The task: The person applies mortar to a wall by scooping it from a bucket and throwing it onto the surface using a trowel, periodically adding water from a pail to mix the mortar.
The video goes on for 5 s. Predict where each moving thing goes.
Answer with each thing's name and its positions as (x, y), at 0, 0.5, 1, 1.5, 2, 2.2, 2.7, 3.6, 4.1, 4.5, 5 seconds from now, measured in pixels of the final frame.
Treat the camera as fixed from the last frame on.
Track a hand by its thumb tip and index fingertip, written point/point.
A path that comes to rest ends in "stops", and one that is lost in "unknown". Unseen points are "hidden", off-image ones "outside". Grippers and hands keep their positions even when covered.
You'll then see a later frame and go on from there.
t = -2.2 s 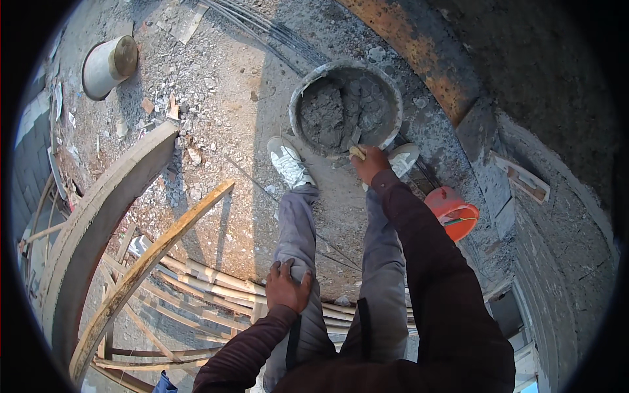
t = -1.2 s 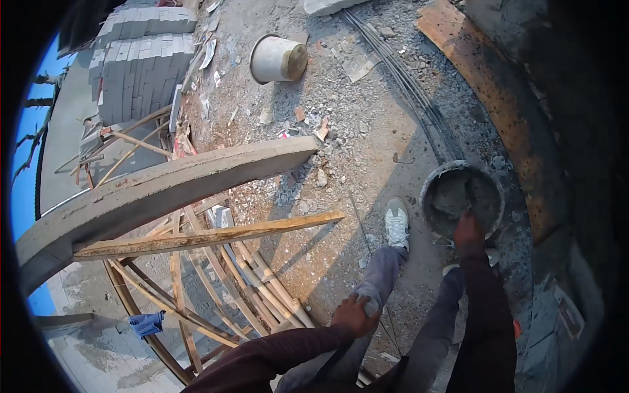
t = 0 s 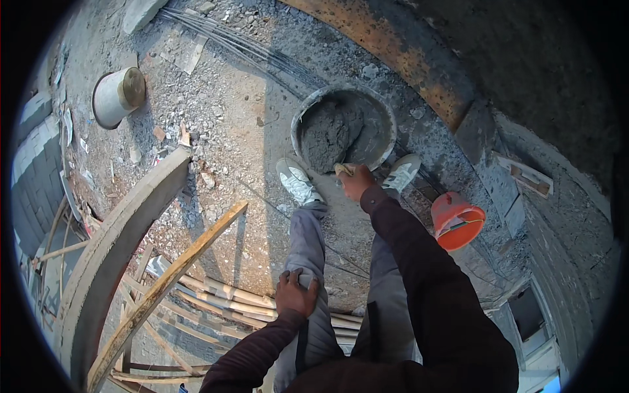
wooden-handled trowel: (339, 161) (368, 149) (371, 140) (380, 142) (390, 144) (350, 143) (385, 192) hidden hidden (368, 103) (378, 165)
left hand: (319, 281)/(302, 270) (314, 280)/(298, 270) (322, 284)/(306, 273) (327, 286)/(311, 275) (319, 286)/(303, 274) (318, 284)/(304, 273) (320, 274)/(304, 264) (335, 312)/(330, 303) (356, 288)/(347, 280) (377, 295)/(360, 286) (375, 290)/(359, 281)
right hand: (347, 169)/(349, 167) (385, 159)/(368, 156) (386, 158)/(383, 146) (382, 163)/(390, 154) (395, 153)/(404, 147) (356, 154)/(367, 149) (397, 198)/(407, 184) unknown

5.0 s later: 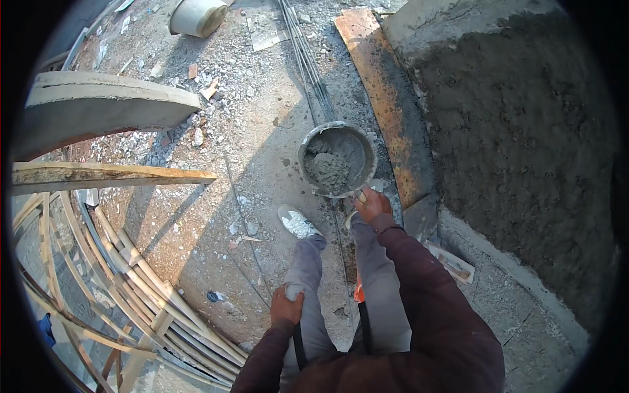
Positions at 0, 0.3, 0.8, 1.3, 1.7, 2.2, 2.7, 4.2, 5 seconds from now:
wooden-handled trowel: (348, 188) (392, 289) hidden (486, 227) (356, 175) (340, 180) (413, 273) (360, 143) (322, 178)
left hand: (302, 294)/(287, 284) (281, 295)/(271, 290) (244, 279)/(238, 277) (306, 275)/(292, 264) (307, 300)/(291, 292) (309, 298)/(296, 289) (280, 300)/(269, 295) (317, 282)/(298, 271) (300, 282)/(284, 272)
right hand: (357, 200)/(363, 193) (441, 300)/(449, 273) unknown

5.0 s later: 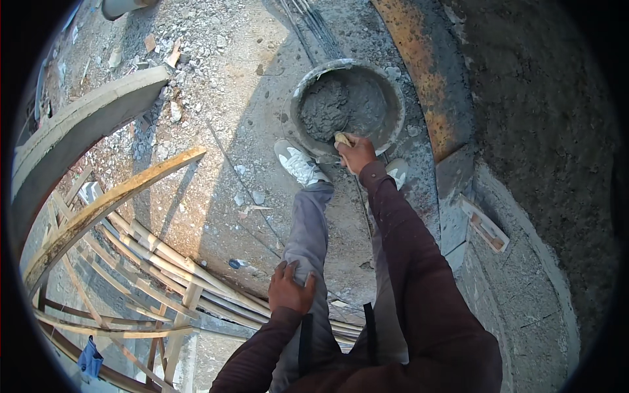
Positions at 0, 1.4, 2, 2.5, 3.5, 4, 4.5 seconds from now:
wooden-handled trowel: (336, 131) (351, 133) (377, 133) (363, 125) (309, 117) (385, 108) (344, 133)
right hand: (335, 144)/(337, 135) (352, 156)/(353, 140) (379, 159)/(386, 144) (366, 143)/(371, 135) (329, 147)/(335, 128) (388, 130)/(391, 126) (347, 148)/(355, 142)

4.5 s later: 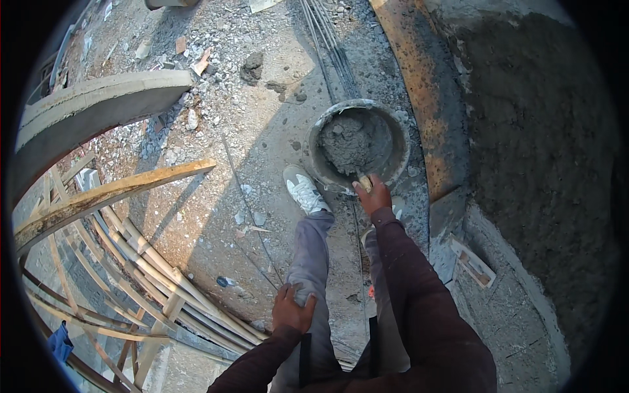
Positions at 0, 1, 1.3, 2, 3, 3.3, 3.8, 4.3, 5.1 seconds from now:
wooden-handled trowel: (357, 168) hidden hidden hidden hidden hidden (394, 285) (373, 157) (456, 264)
left hand: (314, 297)/(300, 286) (294, 316)/(292, 305) (304, 317)/(302, 303) (325, 326)/(329, 303) (224, 299)/(219, 277) (203, 281)/(206, 266) (255, 291)/(233, 256) (249, 239)/(234, 213) (235, 212)/(228, 184)

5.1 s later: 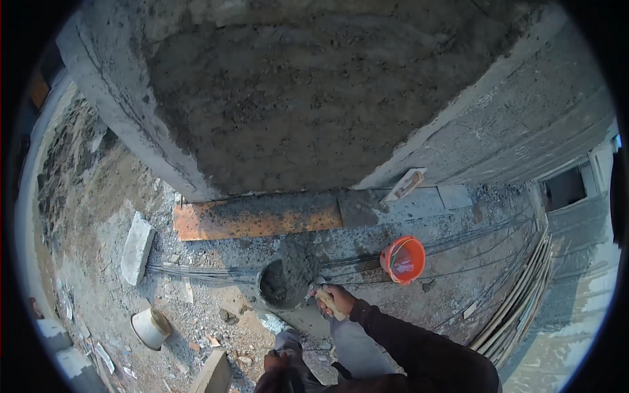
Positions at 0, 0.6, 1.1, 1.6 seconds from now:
wooden-handled trowel: (310, 281) hidden (593, 93) (294, 315)
left hand: (286, 353)/(276, 351) (199, 301)/(194, 292) (232, 294)/(225, 286) (244, 343)/(240, 337)

